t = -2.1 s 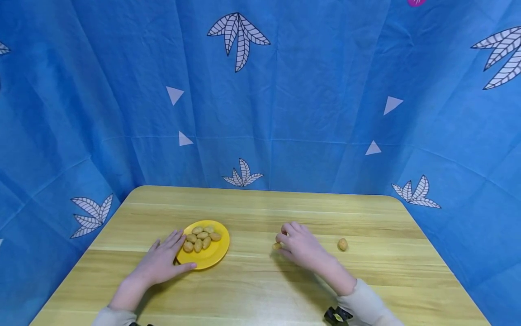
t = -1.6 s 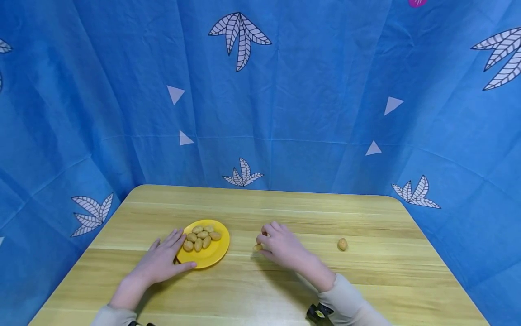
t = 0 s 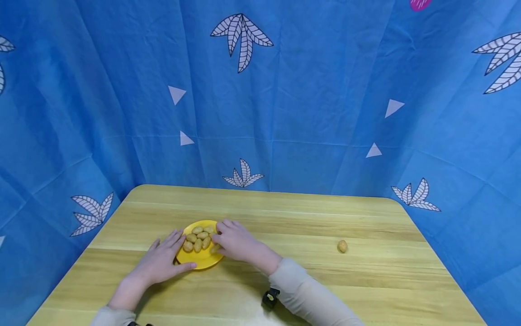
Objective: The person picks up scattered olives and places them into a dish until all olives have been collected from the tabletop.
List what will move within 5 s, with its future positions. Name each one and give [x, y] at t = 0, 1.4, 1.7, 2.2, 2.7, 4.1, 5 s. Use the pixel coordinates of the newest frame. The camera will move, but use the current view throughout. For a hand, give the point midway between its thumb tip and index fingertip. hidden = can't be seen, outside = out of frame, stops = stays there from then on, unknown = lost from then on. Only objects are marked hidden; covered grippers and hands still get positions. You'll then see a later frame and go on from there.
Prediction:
right hand: [218, 246] [222, 239] [232, 237] [252, 233] [275, 229] [340, 234] [342, 246]

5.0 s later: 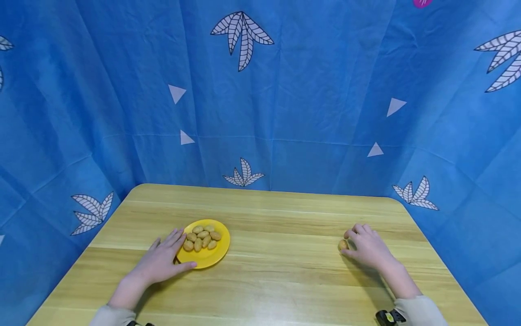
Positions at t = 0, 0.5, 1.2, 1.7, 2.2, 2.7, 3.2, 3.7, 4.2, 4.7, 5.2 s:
plump yellow-brown olive: [343, 245] [343, 244] [339, 244] [330, 243] [317, 239] [303, 239] [286, 239] [265, 243] [247, 246] [231, 247] [218, 250]
right hand: [343, 245] [343, 245] [339, 245] [330, 243] [317, 241] [304, 240] [287, 240] [267, 244] [249, 248] [233, 248] [219, 250]

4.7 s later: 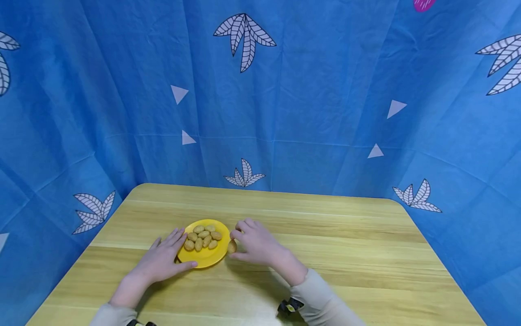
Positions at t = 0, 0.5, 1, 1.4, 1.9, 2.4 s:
plump yellow-brown olive: [232, 247] [219, 250] [209, 252] stops
right hand: [234, 248] [220, 250] [210, 251] [209, 250] [212, 247] unknown

